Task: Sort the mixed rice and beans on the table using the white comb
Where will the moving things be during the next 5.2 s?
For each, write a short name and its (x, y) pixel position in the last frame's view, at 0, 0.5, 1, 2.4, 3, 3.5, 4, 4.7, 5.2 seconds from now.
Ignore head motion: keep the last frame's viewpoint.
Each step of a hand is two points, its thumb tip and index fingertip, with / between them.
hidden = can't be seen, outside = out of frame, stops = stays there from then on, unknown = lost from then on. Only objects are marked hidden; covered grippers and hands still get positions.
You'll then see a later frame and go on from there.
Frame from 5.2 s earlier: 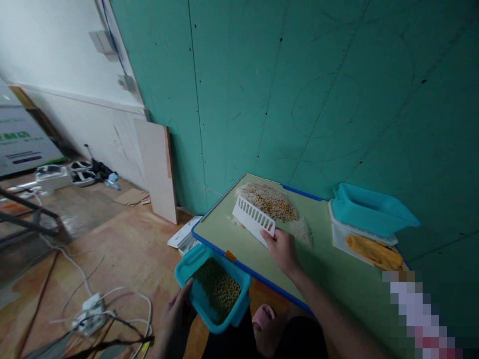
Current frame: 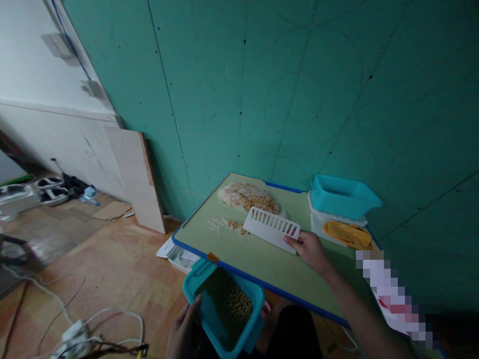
white slotted plastic comb: (271, 229) (270, 229) (267, 232) (268, 244) (302, 260) (274, 277) (253, 244) (249, 252) (246, 259)
teal plastic container with beans: (225, 306) (226, 304) (228, 302) (231, 302) (240, 306) (242, 308) (235, 303) (226, 297) (228, 298)
left hand: (202, 298)/(205, 299) (205, 292)/(207, 292) (205, 288)/(210, 290) (209, 289)/(212, 294) (218, 291)/(220, 293) (218, 291)/(220, 294) unknown
right hand: (284, 237)/(282, 242) (283, 237)/(279, 239) (280, 239)/(278, 243) (282, 251)/(277, 251) (313, 278)/(310, 284) (289, 297)/(280, 292) (265, 256)/(264, 262) (264, 263)/(260, 269) (262, 269)/(253, 267)

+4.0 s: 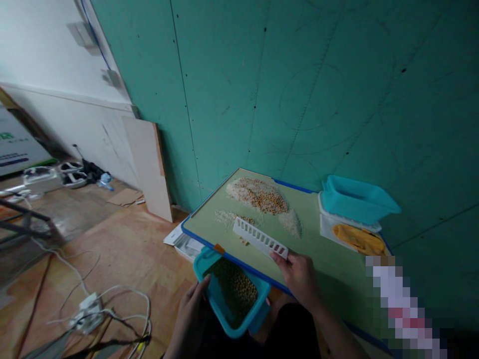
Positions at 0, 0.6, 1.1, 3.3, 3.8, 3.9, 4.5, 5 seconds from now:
white slotted plastic comb: (260, 239) (256, 247) (253, 253) (219, 235) (247, 265) (248, 265) (262, 250) (264, 241)
teal plastic container with beans: (239, 295) (231, 288) (233, 289) (234, 302) (240, 298) stops
right hand: (272, 252)/(270, 258) (271, 259)/(266, 265) (268, 264)/(260, 262) (228, 262)/(223, 244) (277, 291)/(254, 270) (278, 290)/(254, 270) (287, 275)/(269, 254) (283, 267)/(269, 250)

